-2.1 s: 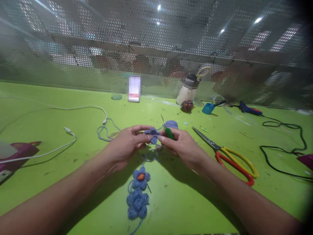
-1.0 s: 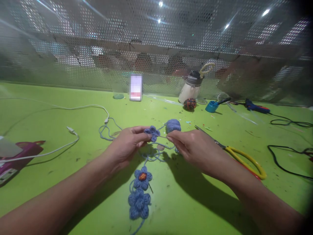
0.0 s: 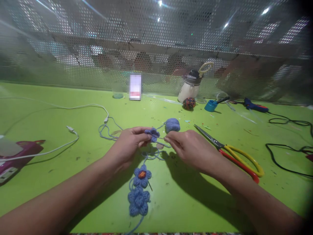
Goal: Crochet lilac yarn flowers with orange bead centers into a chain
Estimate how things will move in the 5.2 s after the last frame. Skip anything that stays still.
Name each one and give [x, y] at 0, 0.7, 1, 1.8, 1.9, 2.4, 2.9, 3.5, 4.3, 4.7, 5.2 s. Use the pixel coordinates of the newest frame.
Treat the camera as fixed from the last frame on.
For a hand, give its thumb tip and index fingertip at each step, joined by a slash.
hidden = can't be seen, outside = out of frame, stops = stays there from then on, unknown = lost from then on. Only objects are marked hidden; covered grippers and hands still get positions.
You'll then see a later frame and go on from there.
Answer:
lilac crochet flower with yarn tail: [153, 134] [153, 134] [154, 133] [157, 150] [157, 152] [158, 161] [159, 157] [159, 144] [153, 128] [155, 129] [156, 131]
green-handled crochet hook: [171, 140] [170, 138] [171, 138] [175, 147] [176, 149] [180, 152] [186, 148] [179, 144] [184, 141] [180, 142] [184, 142]
left hand: [155, 138]/[156, 131] [154, 138]/[155, 131] [155, 137]/[157, 128] [155, 153]/[171, 142] [154, 155]/[169, 148] [155, 166]/[162, 160] [156, 163]/[160, 155] [161, 149]/[158, 144] [154, 133]/[152, 128] [154, 131]/[151, 127] [157, 133]/[158, 127]
right hand: [169, 140]/[173, 149] [166, 137]/[171, 149] [166, 136]/[169, 148] [171, 148]/[182, 159] [171, 150]/[183, 161] [173, 159]/[172, 163] [178, 154]/[174, 156] [185, 146]/[190, 156] [175, 140]/[164, 140] [172, 142]/[163, 143] [175, 140]/[167, 141]

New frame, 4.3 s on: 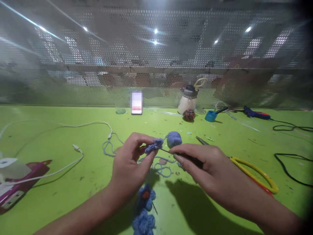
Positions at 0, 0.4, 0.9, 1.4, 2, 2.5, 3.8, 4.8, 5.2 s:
green-handled crochet hook: [185, 157] [182, 158] [186, 158] [182, 160] [174, 163] [170, 162] [180, 161] [174, 164] [172, 163]
left hand: [156, 150]/[154, 146] [156, 148]/[153, 144] [159, 150]/[160, 144] [156, 149]/[159, 141] [158, 150]/[155, 141] [157, 148]/[151, 141] [155, 150]/[159, 142] [158, 150]/[157, 143] [157, 146]/[154, 144]
right hand: [176, 157]/[166, 157] [174, 158]/[165, 159] [176, 156]/[169, 158] [173, 161]/[170, 168] [165, 158]/[164, 168] [163, 157]/[159, 162] [169, 158]/[164, 167] [161, 156]/[160, 166] [160, 161]/[161, 172]

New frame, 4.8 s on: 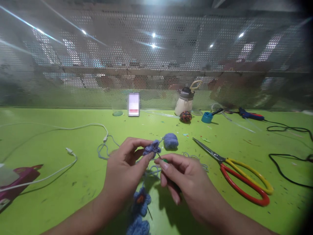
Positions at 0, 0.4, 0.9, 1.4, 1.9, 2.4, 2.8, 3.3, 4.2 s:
lilac crochet flower with yarn tail: [153, 148] [153, 151] [153, 154] [154, 159] [154, 157] [153, 150] [155, 154] [157, 154] [154, 148]
green-handled crochet hook: [168, 167] [167, 166] [169, 165] [177, 165] [178, 166] [173, 161] [181, 165] [179, 166] [178, 164]
left hand: [153, 152]/[152, 145] [151, 149]/[149, 146] [148, 149]/[149, 157] [153, 153]/[152, 159] [154, 152]/[153, 160] [151, 146]/[154, 153] [152, 148]/[154, 155] [156, 151]/[154, 156] [152, 147]/[152, 149]
right hand: [156, 159]/[154, 169] [155, 163]/[156, 175] [161, 164]/[162, 179] [169, 166]/[167, 180] [168, 166]/[165, 176] [165, 161]/[168, 177] [171, 164]/[168, 174] [171, 164]/[171, 178] [170, 162]/[163, 169]

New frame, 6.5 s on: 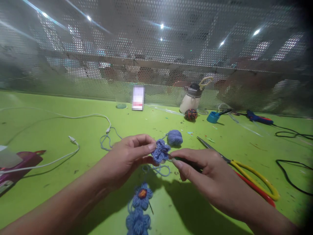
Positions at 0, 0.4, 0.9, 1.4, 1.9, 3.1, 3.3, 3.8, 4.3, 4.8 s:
lilac crochet flower with yarn tail: [161, 151] [162, 149] [160, 147] [153, 145] [145, 137] [155, 173] [157, 181] [155, 175] [155, 177] [153, 169]
green-handled crochet hook: [186, 163] [181, 161] [170, 167] [159, 165] [150, 154] [148, 203] [147, 215] [149, 208] [148, 214] [148, 206]
left hand: [162, 145]/[159, 151] [161, 143]/[161, 149] [165, 150]/[165, 148] [157, 146]/[157, 148] [146, 135]/[147, 136] [153, 174]/[156, 179] [154, 181]/[153, 187] [154, 178]/[151, 185] [157, 179]/[158, 184] [154, 172]/[157, 173]
right hand: [173, 162]/[171, 173] [170, 159]/[165, 167] [158, 155]/[164, 161] [172, 145]/[172, 154] [162, 164]/[162, 169] [176, 134]/[178, 135] [157, 145]/[157, 144] [165, 174]/[160, 174] [170, 157]/[168, 154] [169, 165]/[177, 168]

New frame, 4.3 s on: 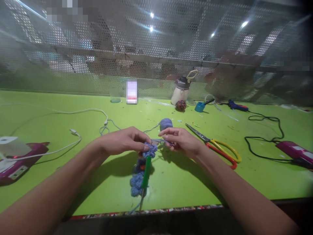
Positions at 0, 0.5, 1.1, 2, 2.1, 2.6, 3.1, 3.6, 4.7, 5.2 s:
lilac crochet flower with yarn tail: [150, 149] [148, 143] [149, 145] [146, 153] [146, 153] [148, 156] [150, 162] [149, 158] [153, 161] [153, 145]
green-handled crochet hook: [146, 172] [146, 166] [149, 167] [144, 177] [145, 177] [147, 181] [147, 186] [147, 181] [152, 188] [157, 165]
left hand: [152, 150]/[152, 155] [149, 144]/[151, 146] [150, 146]/[151, 146] [147, 154]/[148, 157] [148, 154]/[147, 159] [150, 158]/[149, 163] [152, 164]/[150, 168] [151, 157]/[151, 163] [155, 161]/[154, 168] [154, 146]/[155, 149]
right hand: [161, 137]/[160, 136] [160, 140]/[167, 143] [145, 168]/[155, 182] [179, 146]/[176, 145] [182, 142]/[177, 140] [160, 155]/[155, 145] [153, 140]/[153, 145] [163, 154]/[165, 161] [146, 143]/[154, 145] [158, 148]/[164, 157]

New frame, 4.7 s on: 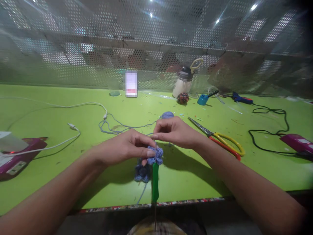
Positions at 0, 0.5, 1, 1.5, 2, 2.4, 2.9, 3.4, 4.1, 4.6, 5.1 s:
lilac crochet flower with yarn tail: [156, 155] [154, 139] [153, 138] [154, 140] [155, 144] [155, 145] [155, 151] [151, 153] [149, 151] [147, 149] [146, 147]
green-handled crochet hook: [155, 183] [159, 160] [165, 155] [171, 154] [175, 156] [178, 157] [180, 160] [177, 157] [177, 149] [180, 150] [189, 153]
left hand: [157, 156]/[156, 162] [156, 139]/[157, 143] [155, 142]/[157, 140] [155, 144]/[159, 145] [157, 148]/[159, 154] [157, 148]/[159, 153] [156, 152]/[157, 156] [152, 153]/[152, 156] [150, 148]/[151, 151] [148, 145]/[148, 148] [148, 146]/[148, 148]
right hand: [148, 137]/[155, 139] [161, 142]/[167, 152] [162, 144]/[166, 153] [170, 151]/[174, 158] [178, 157]/[175, 156] [182, 161]/[176, 155] [185, 160]/[181, 164] [175, 153]/[178, 161] [177, 149]/[170, 145] [174, 150]/[174, 154] [186, 151]/[186, 157]

